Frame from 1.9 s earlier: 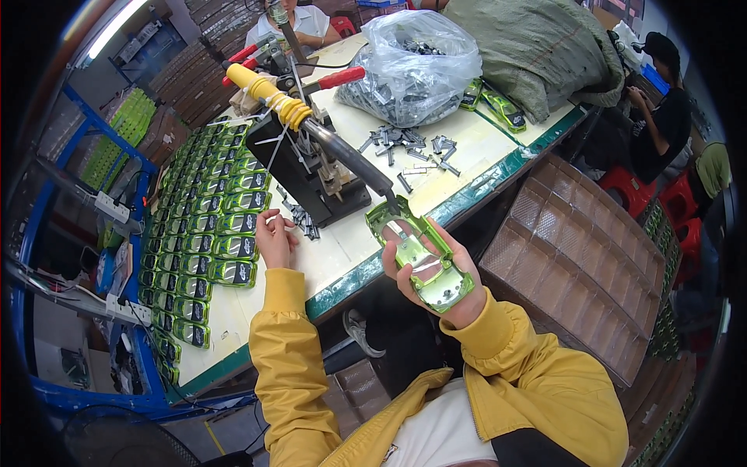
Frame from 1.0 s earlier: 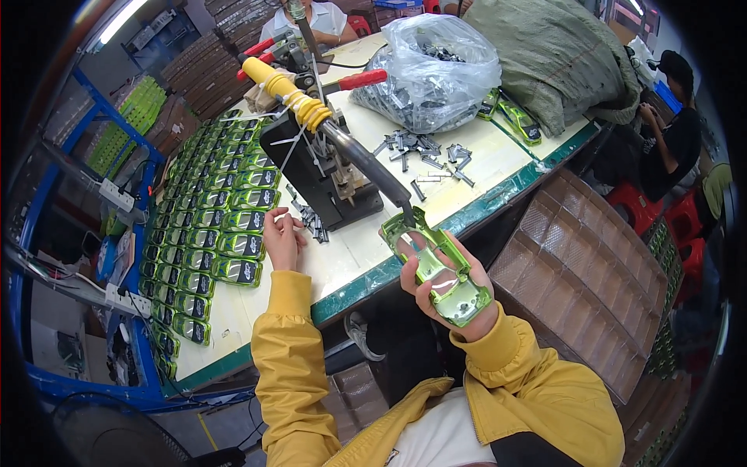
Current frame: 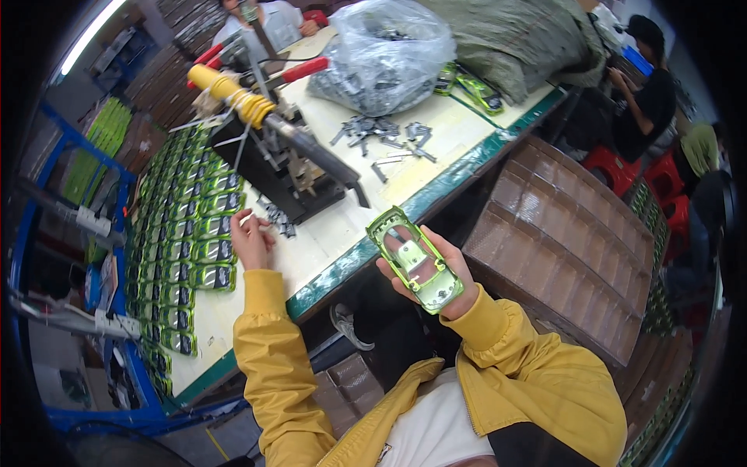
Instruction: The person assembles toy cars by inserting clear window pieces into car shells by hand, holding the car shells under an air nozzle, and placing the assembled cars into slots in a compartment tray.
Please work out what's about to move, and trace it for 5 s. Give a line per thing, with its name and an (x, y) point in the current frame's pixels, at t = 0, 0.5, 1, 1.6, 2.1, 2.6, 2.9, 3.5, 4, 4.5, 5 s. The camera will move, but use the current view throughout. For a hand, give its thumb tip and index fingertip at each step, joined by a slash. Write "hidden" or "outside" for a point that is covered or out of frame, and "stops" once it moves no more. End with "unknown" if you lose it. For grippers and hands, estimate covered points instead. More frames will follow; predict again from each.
green toy car shell: (414, 260) (487, 231) (479, 233) stops
green toy car shell: (214, 277) (214, 277) (214, 279) (293, 289) (338, 282) (333, 283) (334, 284) (335, 283) (330, 282) (334, 293) (344, 289)
small gray plastic part: hidden hidden hidden hidden hidden hidden (261, 228) (307, 280) (309, 262) hidden hidden
left hand: (252, 216)/(250, 211) (248, 220)/(246, 214) (196, 270)/(190, 271) (261, 246)/(259, 239) (267, 224)/(262, 223) (259, 226)/(258, 222) (259, 235)/(256, 234) (306, 275)/(306, 276) (307, 272)/(300, 264) (309, 284)/(292, 280) (316, 275)/(306, 269)
right hand: (428, 227)/(395, 228) (481, 230)/(503, 209) (475, 234)/(490, 211) (302, 308)/(280, 270) (349, 303)/(340, 259) (348, 303)/(338, 255) (349, 303)/(339, 261) (350, 299)/(338, 262) (351, 303)/(312, 267) (349, 311)/(314, 281) (359, 313)/(325, 279)

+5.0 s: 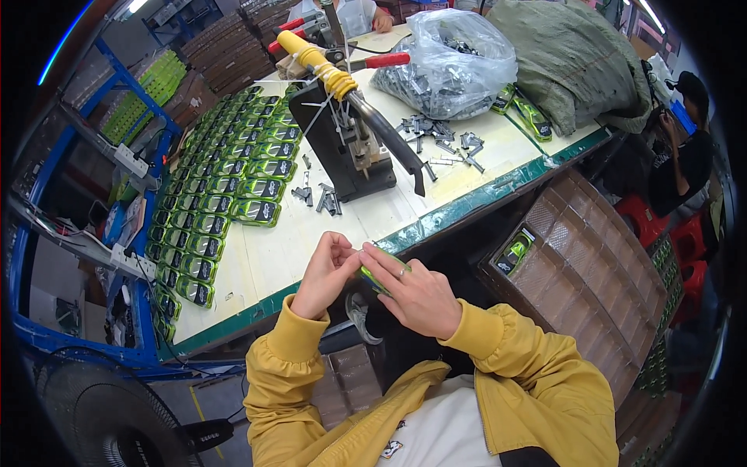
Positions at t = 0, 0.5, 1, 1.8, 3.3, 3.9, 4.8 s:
green toy car shell: (381, 273) (431, 277) (446, 236) (448, 235) (437, 241) (442, 236) (439, 235)
left hand: (359, 254)/(350, 246) (269, 175)/(268, 172) (277, 179)/(274, 176) (280, 177)/(280, 176) stops
right hand: (390, 299)/(370, 258) (440, 261)/(419, 243) (464, 213)/(439, 205) (468, 209)/(442, 204) (454, 213)/(428, 210) (458, 210)/(433, 206) (456, 209)/(433, 206)

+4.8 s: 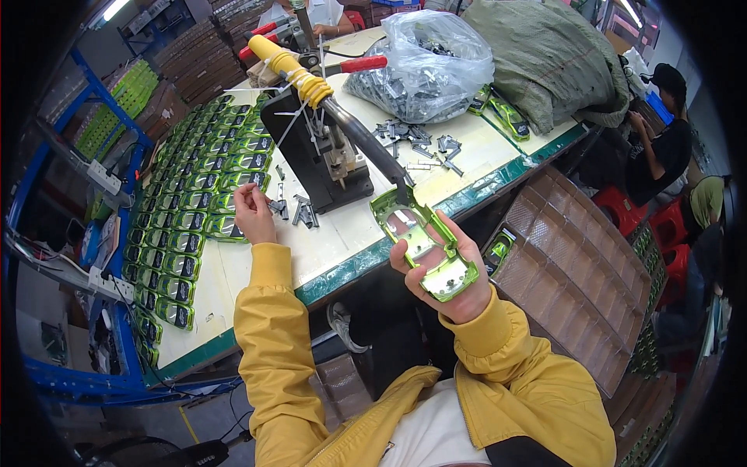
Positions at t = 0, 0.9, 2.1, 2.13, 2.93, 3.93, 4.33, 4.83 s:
green toy car shell: (424, 243) (433, 260) (522, 273) stops
green toy car shell: (224, 226) (224, 226) (378, 315) (377, 311) (366, 285) (365, 278) (354, 277) (387, 274)
small gray plastic part: hidden hidden hidden hidden (302, 239) (344, 258) hidden hidden
left hand: (255, 188)/(256, 186) (211, 215)/(205, 210) (361, 331)/(367, 291) (369, 332)/(378, 293) (297, 244)/(296, 242) (342, 263)/(337, 268) (335, 263)/(334, 265) (276, 194)/(279, 189)
right hand: (438, 214)/(415, 212) (449, 233)/(422, 233) (390, 331)/(387, 270) (381, 333)/(378, 272) (377, 305)/(375, 261) (375, 297)/(370, 255) (369, 296)/(339, 264) (382, 288)/(377, 245)

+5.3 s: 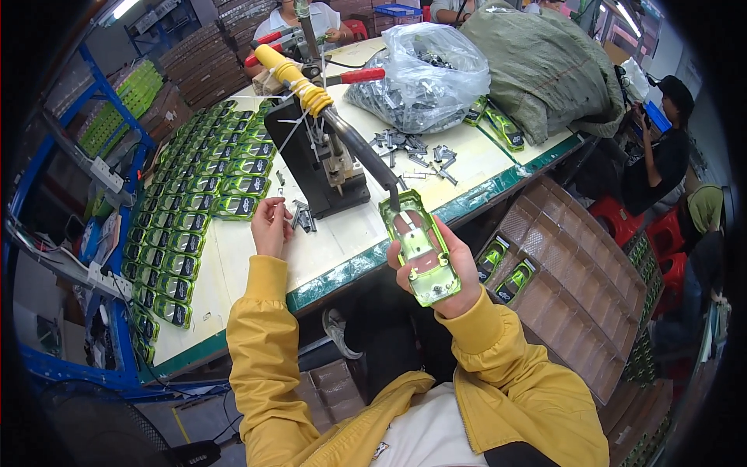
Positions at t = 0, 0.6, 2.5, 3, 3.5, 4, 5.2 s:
green toy car shell: (419, 248) (427, 245) (422, 247) (428, 245) (426, 243) (425, 242) (507, 290)
green toy car shell: (236, 207) (236, 207) (236, 207) (236, 207) (236, 207) (236, 207) (230, 270)

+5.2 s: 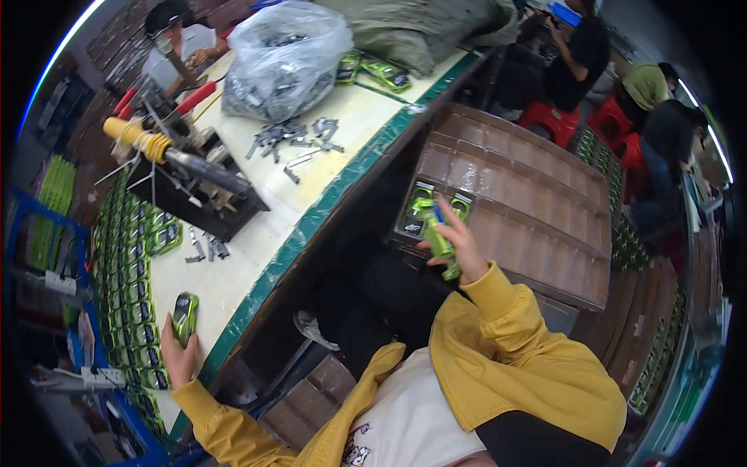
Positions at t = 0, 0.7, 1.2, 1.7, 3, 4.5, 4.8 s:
green toy car shell: (439, 239) (476, 237) stops
green toy car shell: (184, 318) (298, 315) (292, 285) (278, 292) (280, 295) (301, 243) (299, 241)
small gray plastic part: hidden (188, 258) (204, 250) (243, 306) (259, 277) hidden hidden
left hand: (192, 338)/(167, 314) (299, 334)/(284, 295) (199, 264)/(197, 259) (243, 291)/(245, 287) (262, 278)/(264, 270) (178, 241)/(185, 238) (180, 241)/(187, 237)
right hand: (439, 227)/(438, 203) (345, 328)/(322, 266) (317, 300)/(298, 248) (306, 296)/(281, 261) (300, 308)/(263, 274) (318, 202)/(289, 209) (318, 198)/(290, 205)

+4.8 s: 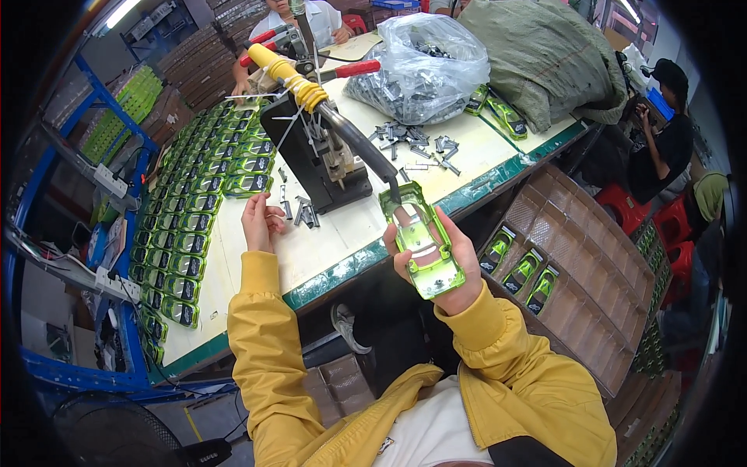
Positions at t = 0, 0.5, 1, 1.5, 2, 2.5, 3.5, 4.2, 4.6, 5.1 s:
green toy car shell: (421, 241) (423, 239) (423, 238) (421, 239) (409, 244) (410, 246) (412, 245) (414, 243) (443, 262) (569, 298)
left hand: (261, 196)/(269, 194) (263, 196)/(270, 195) (254, 195)/(261, 195) (239, 199)/(243, 197) (261, 198)/(261, 193) (287, 208)/(286, 204) (285, 211)/(280, 204) (278, 207)/(275, 202) (250, 209)/(254, 202) (210, 282)/(203, 243)
right hand: (438, 209)/(414, 205) (438, 206)/(413, 204) (438, 205)/(412, 201) (438, 207)/(413, 204) (424, 213)/(394, 209) (424, 213)/(398, 210) (425, 211)/(398, 207) (425, 212)/(398, 209) (457, 235)/(428, 226) (561, 304)/(577, 285)

